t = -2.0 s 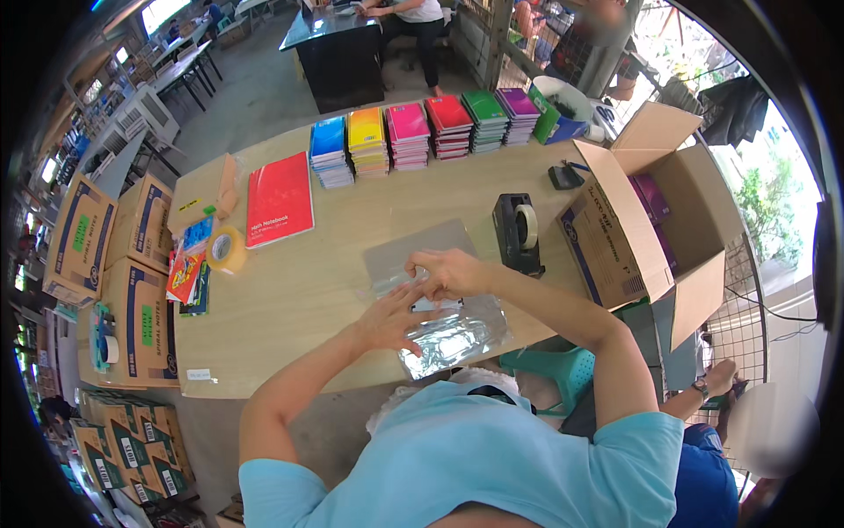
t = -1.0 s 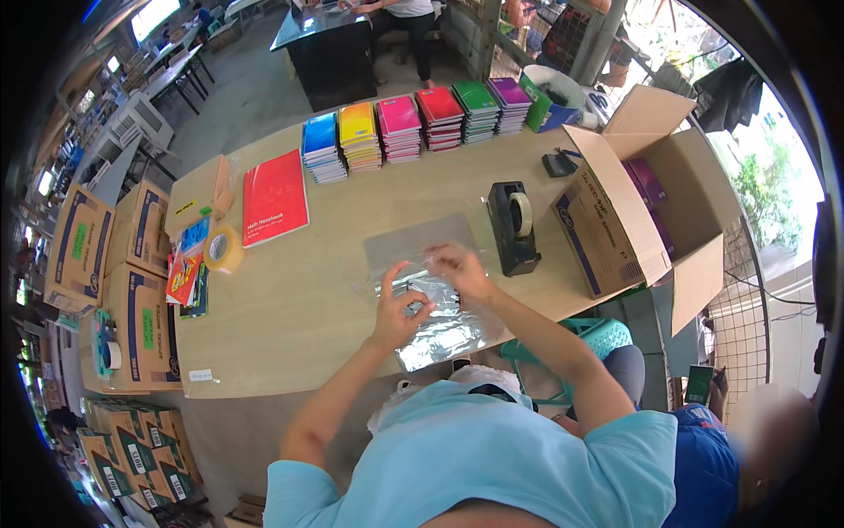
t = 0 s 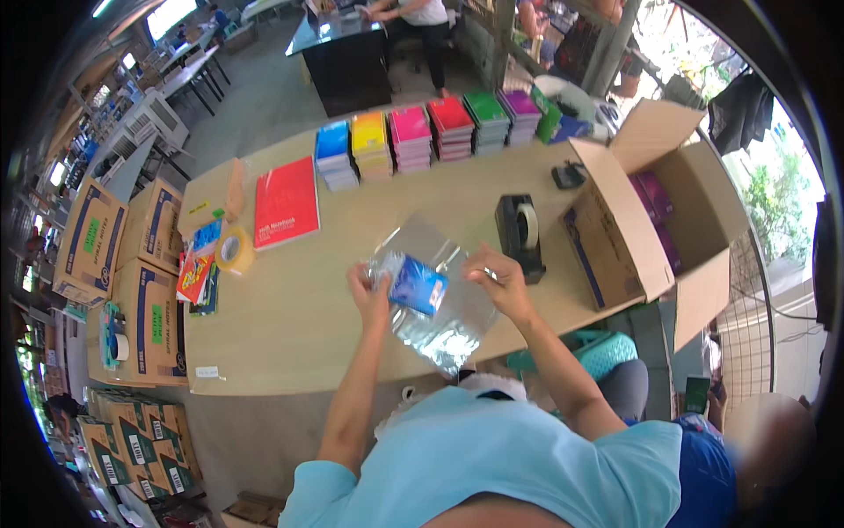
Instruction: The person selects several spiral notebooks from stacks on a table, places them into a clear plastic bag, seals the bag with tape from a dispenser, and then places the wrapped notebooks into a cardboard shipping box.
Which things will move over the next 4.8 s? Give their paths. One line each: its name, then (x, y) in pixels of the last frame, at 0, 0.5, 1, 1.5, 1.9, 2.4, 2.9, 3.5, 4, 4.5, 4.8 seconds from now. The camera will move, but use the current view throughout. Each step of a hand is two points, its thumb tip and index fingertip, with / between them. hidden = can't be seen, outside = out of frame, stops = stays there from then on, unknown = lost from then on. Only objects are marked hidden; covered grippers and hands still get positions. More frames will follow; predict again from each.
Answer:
plastic-wrapped bundle of spiral notebooks: (413, 284) (438, 287) (448, 298) (444, 305) (453, 303) (450, 302) (449, 310) (447, 311) (447, 313) (450, 311) (421, 309)
left hand: (398, 274)/(372, 265) (435, 289)/(405, 266) (442, 308)/(430, 282) (442, 308)/(440, 299) (446, 305)/(444, 300) (445, 309)/(443, 308) (449, 311)/(430, 289) (441, 306)/(423, 271) (445, 349)/(466, 329) (453, 341)/(437, 292) (430, 332)/(411, 290)
right hand: (465, 279)/(464, 268) (445, 295)/(443, 258) (448, 302)/(444, 290) (502, 276)/(504, 266) (530, 252)/(530, 258) (492, 294)/(489, 303) (460, 311)/(463, 325) (452, 305)/(455, 323) (475, 307)/(462, 303) (442, 339)/(469, 292) (496, 352)/(531, 278)

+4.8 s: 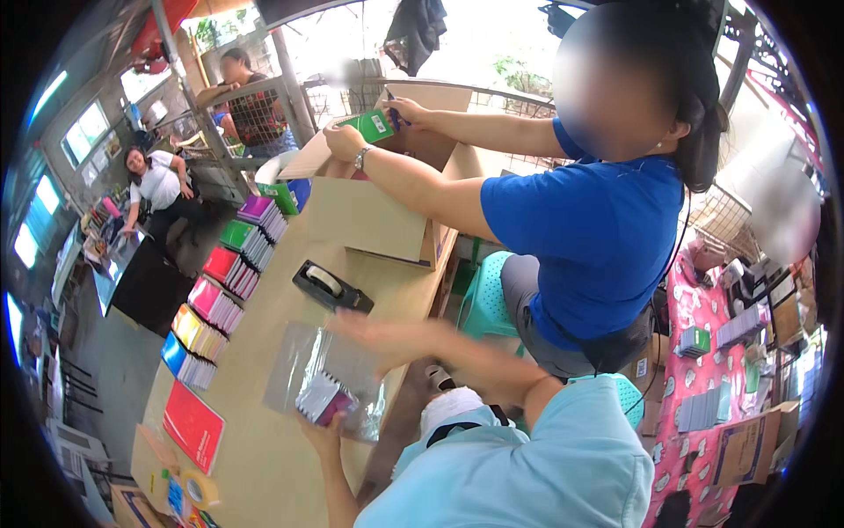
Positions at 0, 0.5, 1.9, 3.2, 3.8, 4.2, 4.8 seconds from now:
plastic-wrapped bundle of spiral notebooks: (326, 400) (363, 264) (422, 203) hidden hidden hidden hidden
bunch of assorted spiral notebooks with blue cover: hidden hidden hidden (169, 344) (160, 331) (230, 389) (215, 365)
left hand: (347, 407)/(307, 395) (343, 297)/(331, 268) (383, 192)/(329, 199) (187, 354)/(184, 344) (160, 343)/(155, 342) (213, 399)/(216, 393) (200, 380)/(205, 366)
right hand: (374, 375)/(338, 309) (379, 298)/(376, 229) (418, 200)/(431, 207) (257, 321)/(248, 317) (200, 312)/(205, 303) (197, 316)/(204, 302) (202, 326)/(200, 309)

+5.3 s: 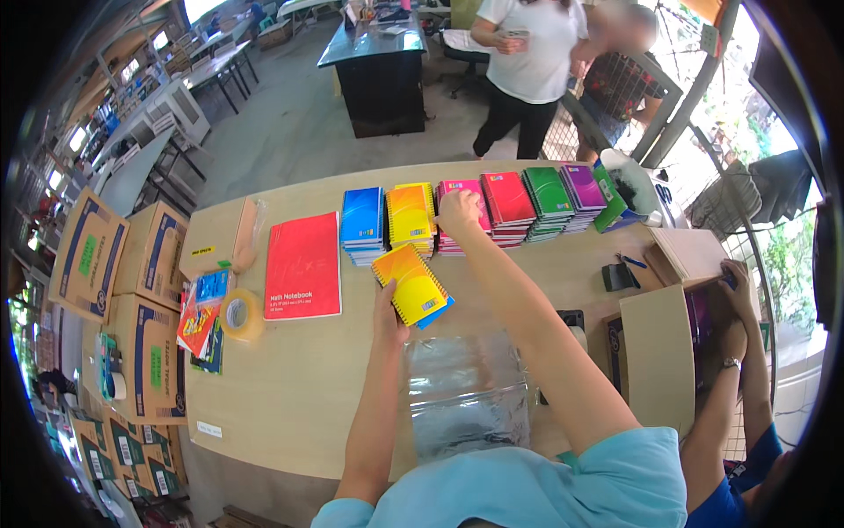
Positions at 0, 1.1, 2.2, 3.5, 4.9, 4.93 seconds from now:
bunch of assorted spiral notebooks with blue cover: (413, 285) (456, 304) (458, 303) (461, 323) (482, 392) (484, 390)
left hand: (398, 277)/(405, 265) (439, 292)/(448, 287) (452, 295)/(444, 279) (445, 311)/(449, 306) (489, 411)/(464, 367) (489, 408)/(462, 366)
right hand: (443, 217)/(463, 197) (550, 199)/(573, 190) (505, 206)/(505, 201) (545, 257)/(557, 251) (483, 422)/(502, 363) (484, 421)/(504, 362)

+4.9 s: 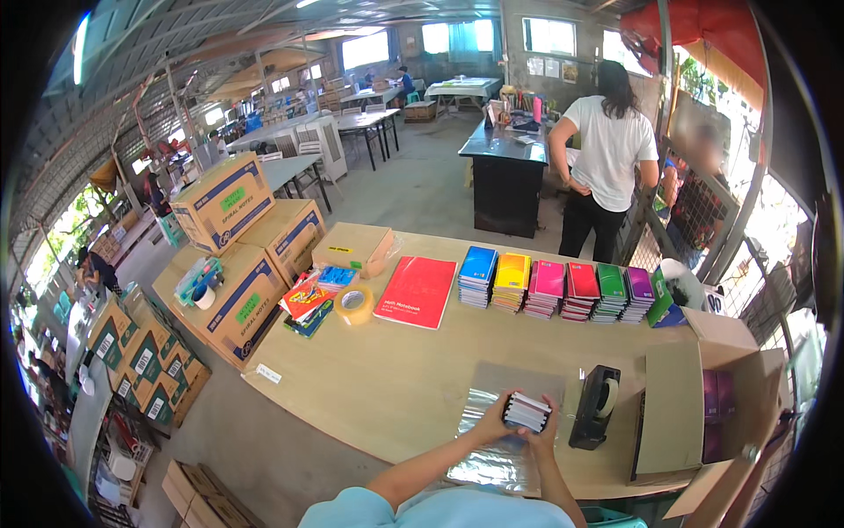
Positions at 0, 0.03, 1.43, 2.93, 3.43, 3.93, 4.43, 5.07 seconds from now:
bunch of assorted spiral notebooks with blue cover: (526, 412) (528, 411) (529, 334) (508, 381) (383, 400) (416, 360) (537, 391) (578, 372)
wrapped notebook pack with purple cover: hidden hidden hidden (641, 314) (472, 355) (600, 342) (716, 389) (725, 368)
left hand: (526, 431)/(518, 390) (527, 428)/(517, 388) (529, 345)/(514, 315) (478, 371)/(508, 373) (358, 395)/(381, 392) (393, 354)/(409, 346) (511, 377)/(537, 379) (572, 389)/(547, 362)
right hand: (520, 432)/(549, 395) (521, 431)/(550, 395) (523, 333)/(546, 316) (663, 317)/(670, 282) (481, 346)/(509, 352) (590, 360)/(629, 322) (701, 413)/(717, 372) (621, 470)/(656, 395)

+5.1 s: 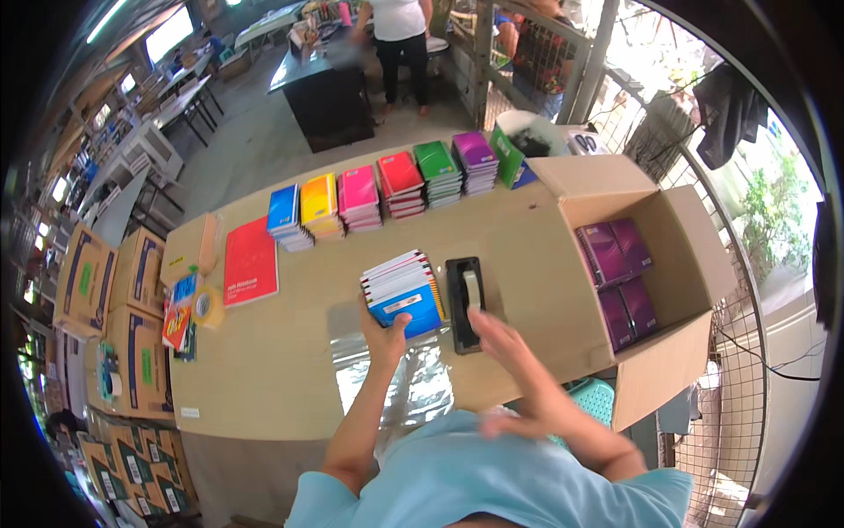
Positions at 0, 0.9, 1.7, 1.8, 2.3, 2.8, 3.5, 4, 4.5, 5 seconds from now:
bunch of assorted spiral notebooks with blue cover: (402, 294) (371, 356) stops
left hand: (403, 316)/(375, 287) (395, 373)/(370, 340) (362, 394)/(323, 347) (363, 393)/(323, 347) (361, 393)/(324, 346) (364, 392)/(359, 366) (373, 404)/(372, 402) (371, 402)/(368, 399) (375, 399)/(365, 394) (367, 388)/(363, 385)
right hand: (479, 423)/(493, 315) (377, 382)/(391, 332) (364, 359)/(376, 334) (363, 360)/(376, 335) (371, 358)/(379, 327) (407, 365)/(415, 366) (406, 407)/(408, 399) (409, 399)/(406, 392) (398, 402)/(387, 391) (419, 446)/(420, 438)

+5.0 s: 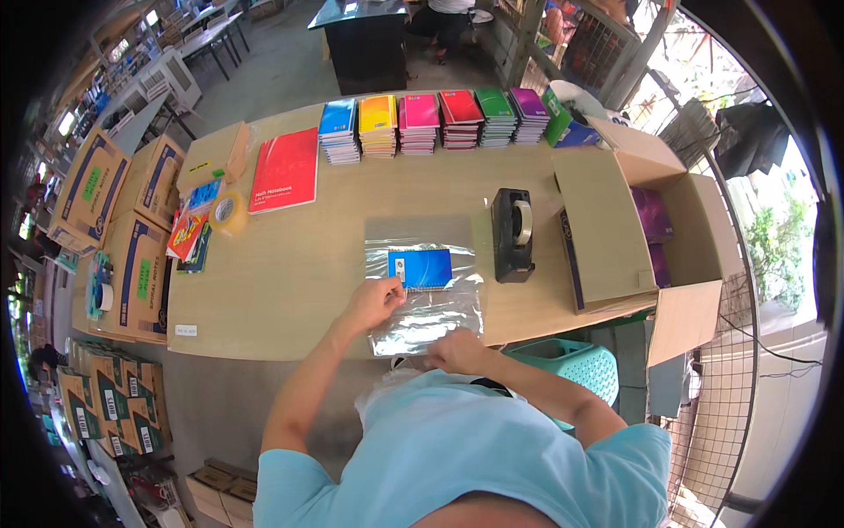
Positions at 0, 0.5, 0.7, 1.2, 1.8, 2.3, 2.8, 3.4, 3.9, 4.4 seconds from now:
left hand: (403, 304)/(399, 301) (391, 302)/(391, 297) (383, 291)/(386, 276) (439, 321)/(435, 293) (438, 318)/(431, 287) (441, 320)/(435, 290) (441, 317)/(437, 290) (440, 316)/(437, 290) (437, 309)/(428, 278) (437, 307)/(432, 288)
right hand: (447, 375)/(448, 367) (421, 332)/(419, 308) (446, 285)/(444, 270) (458, 255)/(460, 253) (405, 246)/(426, 253) (430, 229)/(429, 227) (419, 228)/(422, 213) (423, 232)/(417, 221) (416, 255)/(407, 252) (421, 276)/(414, 271)

